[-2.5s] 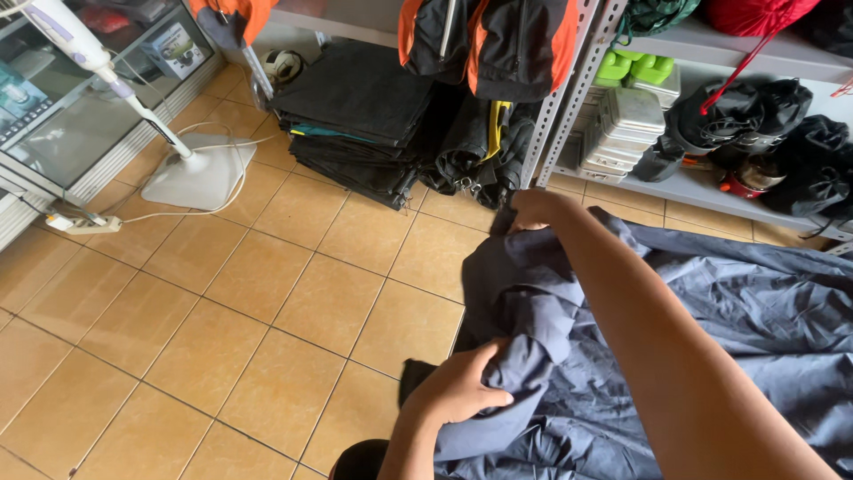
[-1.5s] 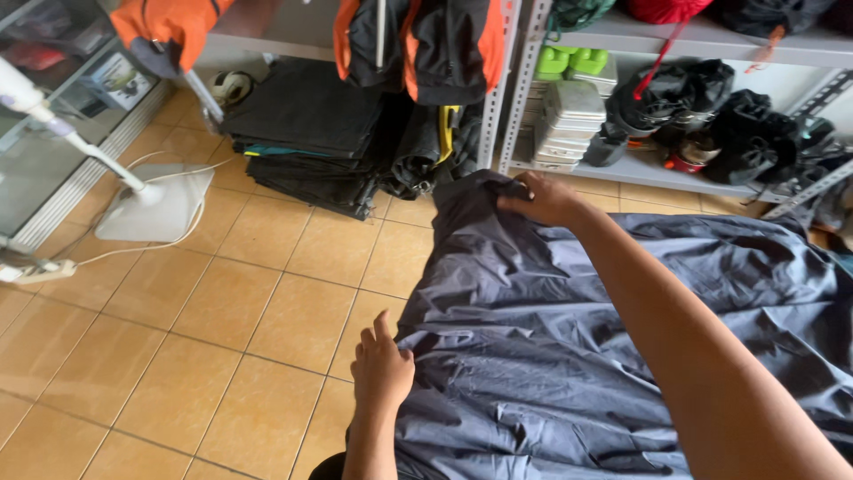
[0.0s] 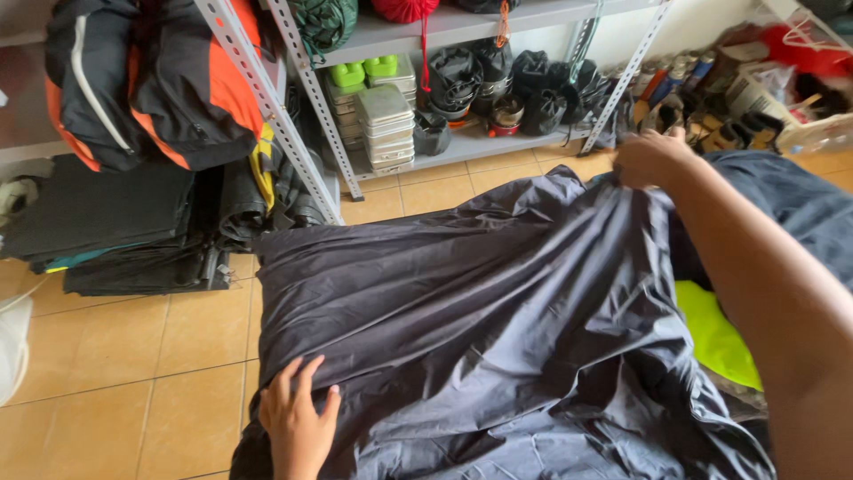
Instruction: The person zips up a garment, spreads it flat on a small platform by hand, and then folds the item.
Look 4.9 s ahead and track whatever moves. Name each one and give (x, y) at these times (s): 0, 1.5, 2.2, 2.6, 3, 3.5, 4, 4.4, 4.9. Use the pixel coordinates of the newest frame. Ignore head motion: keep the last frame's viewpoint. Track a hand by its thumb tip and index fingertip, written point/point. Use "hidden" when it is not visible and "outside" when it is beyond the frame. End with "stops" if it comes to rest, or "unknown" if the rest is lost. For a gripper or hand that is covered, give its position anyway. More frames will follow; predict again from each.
gray zippered garment: (500, 353) (477, 333) (478, 319) (476, 330) (489, 341) (500, 368) (500, 374) (526, 367) (509, 341)
left hand: (332, 391)/(319, 360) (272, 232)/(274, 226) (237, 277)/(224, 268) (265, 293)/(255, 293) (352, 401)/(346, 357) outside/(261, 443) outside outside outside
right hand: (633, 183)/(632, 181) (584, 196)/(593, 193) (605, 186)/(622, 168) (603, 204)/(624, 192) (561, 300)/(553, 259) (669, 327)/(707, 303) (731, 386)/(736, 362) (674, 472)/(662, 426) (671, 390)/(666, 381)

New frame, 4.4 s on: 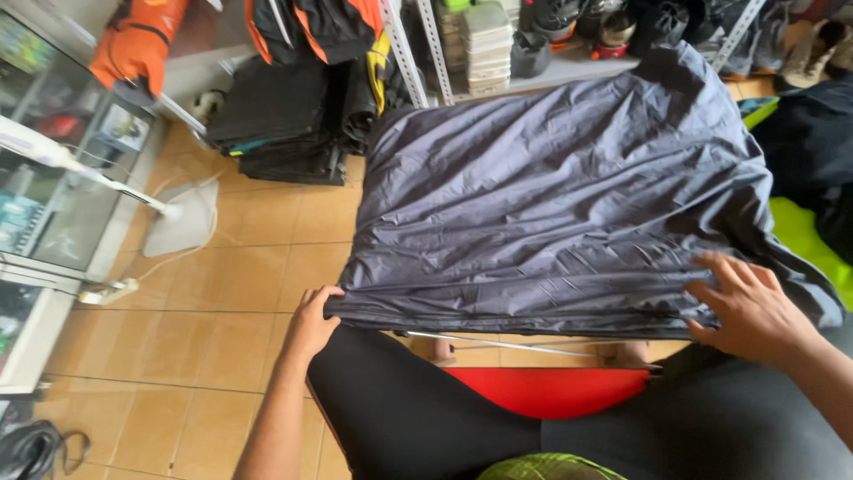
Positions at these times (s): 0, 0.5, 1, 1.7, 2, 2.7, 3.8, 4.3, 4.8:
gray zippered garment: (566, 213) (558, 202) (558, 214) (549, 210) (542, 212) (539, 215) (603, 202) (626, 193) (643, 168)
left hand: (335, 320)/(341, 295) (295, 293)/(293, 296) (304, 314)/(308, 308) (461, 342)/(467, 308) (469, 334)/(475, 317) (393, 312)/(401, 298) (687, 122)/(722, 121) (720, 85)/(712, 91) (750, 238)/(750, 249)
right hand: (695, 325)/(690, 285) (730, 292)/(726, 282) (759, 292)/(747, 284) (586, 338)/(580, 309) (563, 329)/(561, 324) (640, 314)/(616, 292) (735, 287)/(750, 305) (713, 298)/(723, 321) (715, 294)/(723, 309)

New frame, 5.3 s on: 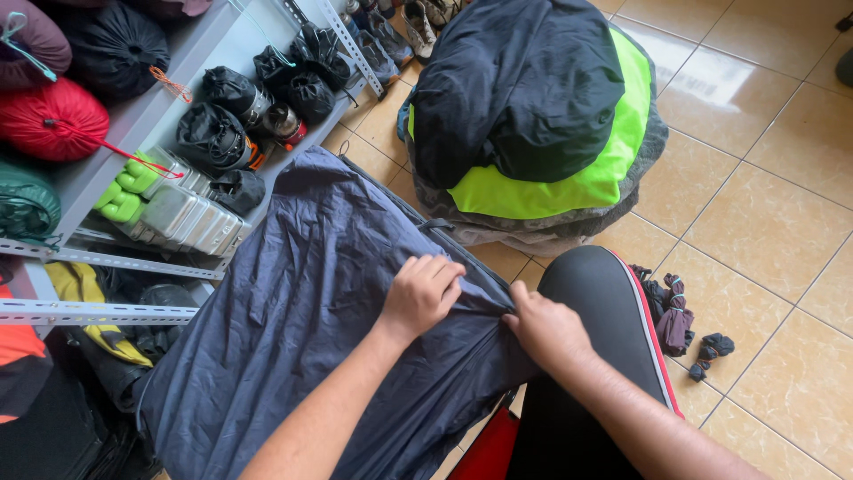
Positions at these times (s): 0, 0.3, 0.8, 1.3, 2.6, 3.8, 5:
gray zippered garment: (327, 327) (326, 347) (317, 376) (292, 393) (325, 374) (312, 398) (281, 381)
left hand: (459, 279)/(462, 273) (458, 322)/(473, 283) outside/(377, 445) outside outside outside outside/(291, 463)
right hand: (509, 323)/(519, 301) (495, 348)/(496, 316) (507, 356)/(465, 346) (469, 317)/(467, 316) (533, 304)/(503, 289) (483, 382)/(461, 374) (378, 414)/(344, 398)

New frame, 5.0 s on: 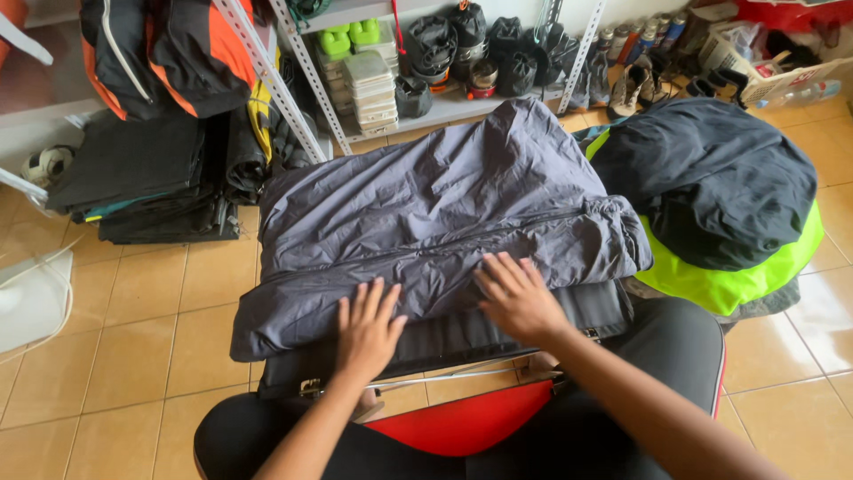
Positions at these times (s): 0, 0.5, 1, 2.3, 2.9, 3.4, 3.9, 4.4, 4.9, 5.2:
gray zippered garment: (440, 227) (439, 232) (443, 237) (452, 247) (455, 257) (384, 261) (370, 263) (415, 262) (446, 256) (446, 266)
left hand: (398, 317)/(395, 287) (326, 293)/(307, 271) (268, 316)/(249, 332) (404, 299)/(393, 269) (263, 275)/(264, 299) (235, 312)/(238, 300) (247, 323)/(233, 316) (312, 275)/(303, 243) (308, 224)/(298, 195) (282, 241)/(287, 219)
right hand: (483, 304)/(476, 272) (549, 249)/(549, 219) (598, 244)/(622, 249) (441, 301)/(434, 268) (467, 199)/(474, 172) (265, 252)/(270, 221) (229, 211)/(236, 196) (360, 201)/(363, 180) (515, 175)/(522, 156) (529, 177)/(519, 139)

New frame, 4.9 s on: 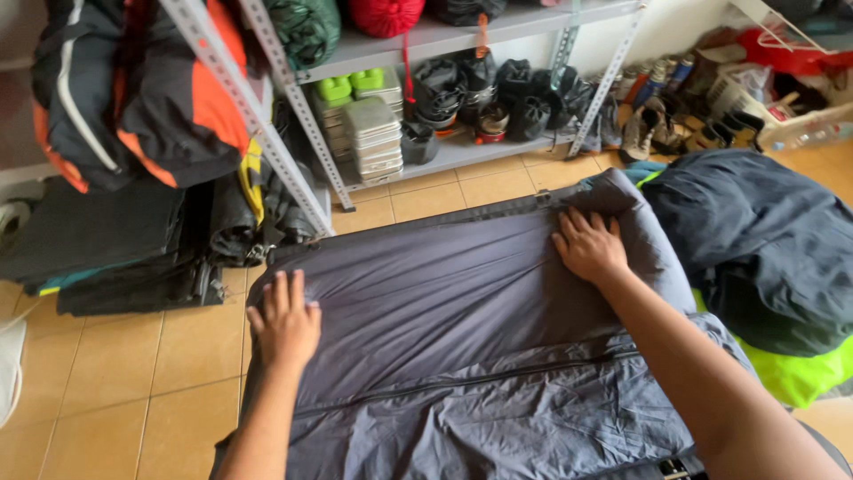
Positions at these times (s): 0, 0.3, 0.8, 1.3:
gray zippered garment: (480, 340) (477, 348) (496, 362) (491, 351)
left hand: (313, 309)/(301, 274) (279, 321)/(285, 293) (253, 344)/(267, 330) (242, 340)/(239, 315)
right hand: (552, 238)/(556, 215) (570, 241)/(555, 198) (641, 261)/(632, 265) (667, 229)/(659, 219)

